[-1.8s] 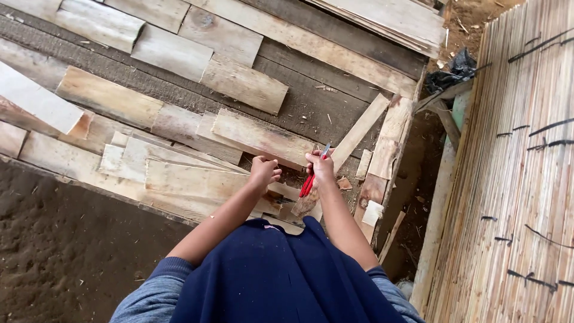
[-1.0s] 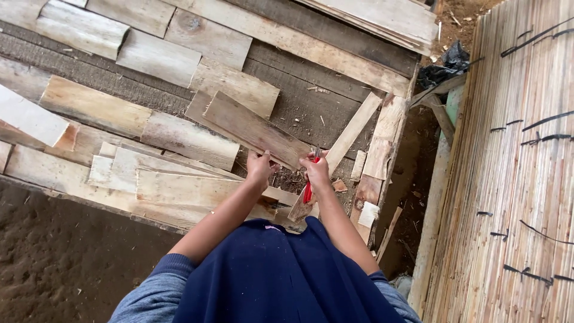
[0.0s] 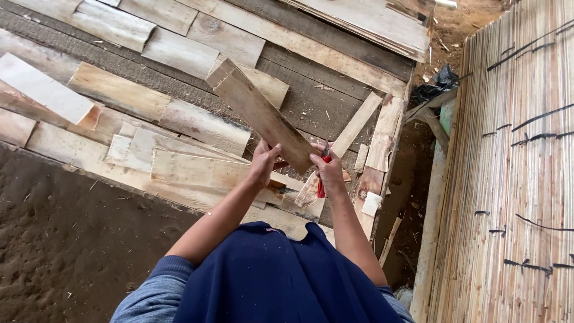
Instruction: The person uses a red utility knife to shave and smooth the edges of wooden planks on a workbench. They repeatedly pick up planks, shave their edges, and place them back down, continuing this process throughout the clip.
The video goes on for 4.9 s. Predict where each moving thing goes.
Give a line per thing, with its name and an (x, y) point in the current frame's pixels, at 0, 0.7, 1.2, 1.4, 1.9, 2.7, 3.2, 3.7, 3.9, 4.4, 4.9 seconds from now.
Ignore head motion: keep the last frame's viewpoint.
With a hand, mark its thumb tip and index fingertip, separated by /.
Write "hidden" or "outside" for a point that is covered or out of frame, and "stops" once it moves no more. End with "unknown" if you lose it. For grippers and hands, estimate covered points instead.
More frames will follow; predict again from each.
red utility knife: (324, 170) (214, 154) (109, 131) (121, 116) (239, 147) (271, 186) (293, 181) (304, 187) (318, 188) (327, 184) (326, 170)
pair of pink-stained veneer planks: (263, 117) (153, 99) (42, 98) (46, 95) (66, 109) stops
yellowish veneer plank: (205, 171) (205, 171) (205, 171) (205, 171) (205, 171) (210, 170) (248, 128) (257, 122) (272, 133) (296, 150) (274, 149)
left hand: (281, 145)/(278, 136) (163, 134)/(133, 114) (70, 136)/(40, 111) (84, 128)/(57, 100) (216, 172)/(221, 159) (221, 166)/(225, 158) (210, 120)/(182, 100) (243, 122)/(245, 117) (258, 124)/(261, 116) (284, 142)/(291, 128) (300, 151)/(291, 138)
right hand: (309, 157)/(313, 146) (195, 144)/(196, 137) (84, 120)/(85, 112) (101, 117)/(106, 110) (222, 142)/(229, 145) (254, 170)/(257, 168) (293, 156)/(295, 160) (295, 167)/(297, 163) (306, 168)/(308, 165) (319, 163)/(320, 159) (313, 167)/(339, 153)

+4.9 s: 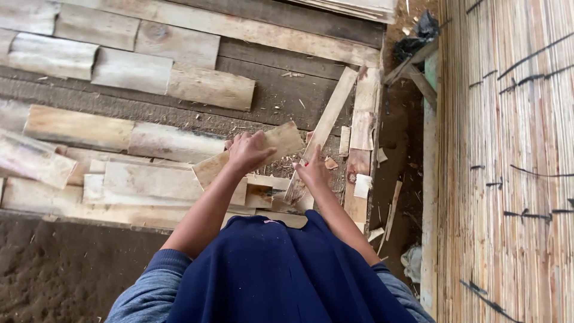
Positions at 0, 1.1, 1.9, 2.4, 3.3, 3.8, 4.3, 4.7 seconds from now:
red utility knife: (305, 165) (315, 160) (300, 141) (301, 148) (315, 150) (307, 140) (293, 139) (295, 134)
left hand: (274, 152)/(263, 139) (253, 151)/(264, 125) (286, 154)/(286, 129) (288, 153)/(287, 131) (285, 153)/(293, 134) (285, 154)/(277, 134) (284, 164)/(274, 129) (284, 163)/(278, 126)
right hand: (291, 165)/(316, 144) (312, 145)/(313, 143) (293, 148)/(299, 147) (293, 155)/(302, 156) (305, 151)/(312, 150) (302, 144)/(307, 141) (294, 153)/(293, 135) (291, 147)/(293, 136)

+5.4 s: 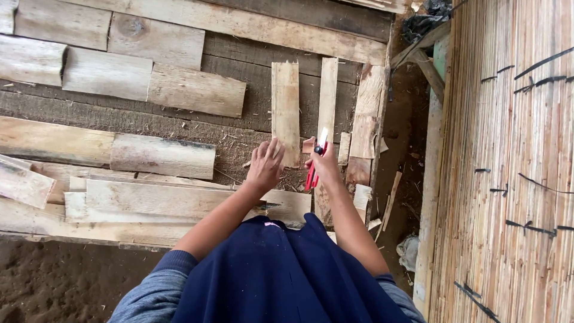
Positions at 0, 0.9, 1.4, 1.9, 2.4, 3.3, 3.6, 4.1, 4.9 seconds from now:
red utility knife: (316, 161) (303, 157) (305, 164) (306, 165) (306, 166) (297, 168) (315, 170) (319, 167) (307, 171)
yellowish veneer plank: (285, 114) (285, 114) (285, 115) (285, 116) (286, 116) (269, 107) (266, 98) (237, 136) (245, 151)
left hand: (279, 168)/(283, 148) (274, 169)/(290, 155) (276, 169)/(288, 156) (275, 167)/(289, 157) (268, 150)/(271, 140) (283, 142)/(280, 140) (292, 145)/(286, 138) (276, 138)/(282, 146) (285, 149)/(288, 157)
right hand: (312, 156)/(320, 147) (304, 167)/(308, 147) (302, 176)/(307, 156) (306, 176)/(311, 157) (305, 179)/(308, 159) (283, 167)/(296, 166) (302, 163)/(313, 159) (307, 167)/(310, 155) (297, 162)/(319, 140)

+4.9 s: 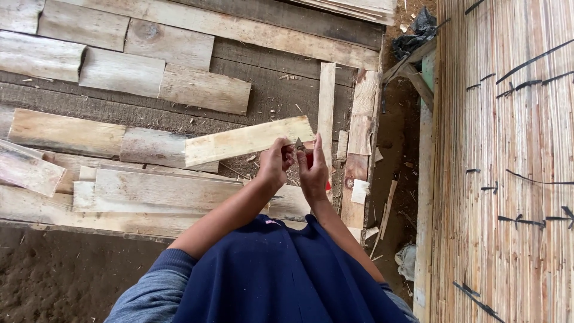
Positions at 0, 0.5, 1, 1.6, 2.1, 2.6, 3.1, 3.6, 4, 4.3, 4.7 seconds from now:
red utility knife: (308, 158) (313, 154) (318, 147) (318, 148) (329, 164) (320, 164) (331, 162) (328, 173) (349, 182) (326, 172) (327, 174)
yellowish veneer plank: (249, 141) (251, 145) (252, 150) (250, 144) (265, 130) (280, 117) (268, 144) (251, 150) (251, 156) stops
left hand: (287, 139)/(290, 147) (286, 139)/(296, 145) (288, 140)/(298, 147) (287, 137)/(297, 144) (303, 157)/(301, 167) (282, 134)/(277, 117) (261, 141)/(270, 130) (270, 133)/(260, 136) (273, 133)/(261, 143) stops
right hand: (299, 148)/(319, 130) (305, 148)/(320, 129) (314, 143)/(319, 129) (315, 145)/(319, 131) (323, 140)/(327, 132) (299, 163)/(302, 158) (332, 136)/(324, 128) (322, 151)/(317, 143) (324, 150)/(325, 138) (318, 146)/(313, 141) (320, 149)/(314, 143)

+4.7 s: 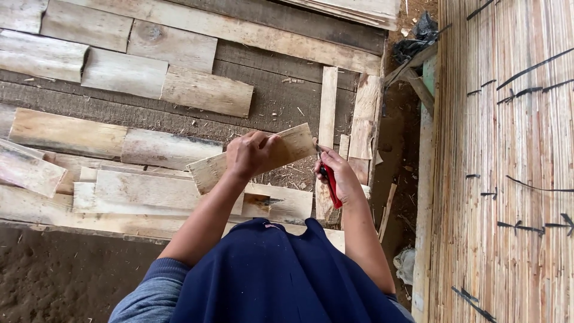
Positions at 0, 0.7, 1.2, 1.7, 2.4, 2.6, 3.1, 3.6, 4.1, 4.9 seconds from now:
red utility knife: (328, 178) (328, 180) (323, 171) (316, 174) (144, 181) (95, 180) (151, 159) (196, 200) (213, 195) (248, 212)
yellowish veneer plank: (252, 158) (254, 160) (251, 170) (234, 185) (77, 154) (28, 147) (33, 151) stops
pale tan veneer plank: (168, 191) (168, 191) (168, 191) (168, 191) (168, 191) (168, 191) (168, 191) (174, 186) (177, 184) (190, 146)
left hand: (276, 139)/(264, 143) (280, 145)/(266, 149) (278, 154)/(264, 162) (259, 170)/(245, 177) (94, 162)/(87, 151) (49, 165)/(43, 150) (94, 178)/(101, 175) (117, 192)/(126, 178) (131, 188)/(124, 190) (150, 151)/(154, 145)
right hand: (322, 153)/(316, 147) (323, 153)/(319, 148) (325, 156)/(322, 150) (294, 175)/(298, 172) (119, 164)/(124, 158) (68, 160)/(74, 155) (134, 164)/(142, 153) (178, 201)/(180, 183) (194, 188)/(194, 185) (231, 197)/(231, 184)

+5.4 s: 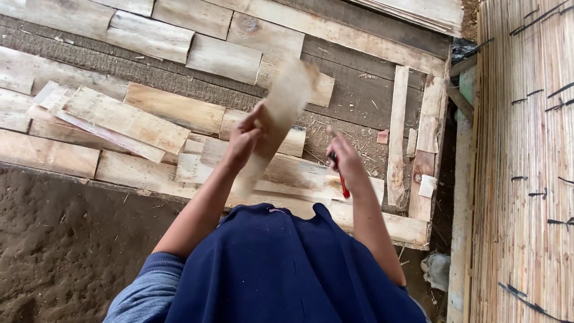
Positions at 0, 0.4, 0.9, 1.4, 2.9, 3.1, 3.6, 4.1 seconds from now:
red utility knife: (340, 172) (347, 154) (362, 178) (403, 170) (387, 181) (391, 182) (394, 177) (411, 158)
pale tan veneer plank: (274, 126) (269, 142) (286, 164) (321, 154) (319, 135) stops
long narrow wood strip: (397, 136) (397, 136) (397, 136) (400, 133) (375, 123) (375, 124) (374, 126) (370, 131)
left hand: (262, 133)/(261, 104) (272, 145)/(276, 125) (316, 155)/(314, 141) (357, 162)/(356, 128) (358, 141)/(365, 125) (370, 145)/(369, 126) stops
right hand: (333, 140)/(327, 132) (339, 128)/(334, 117) (355, 145)/(355, 143) (391, 172)/(404, 164) (370, 172)/(382, 155) (373, 170)/(382, 156) (377, 172)/(385, 155) (410, 146)/(409, 145)

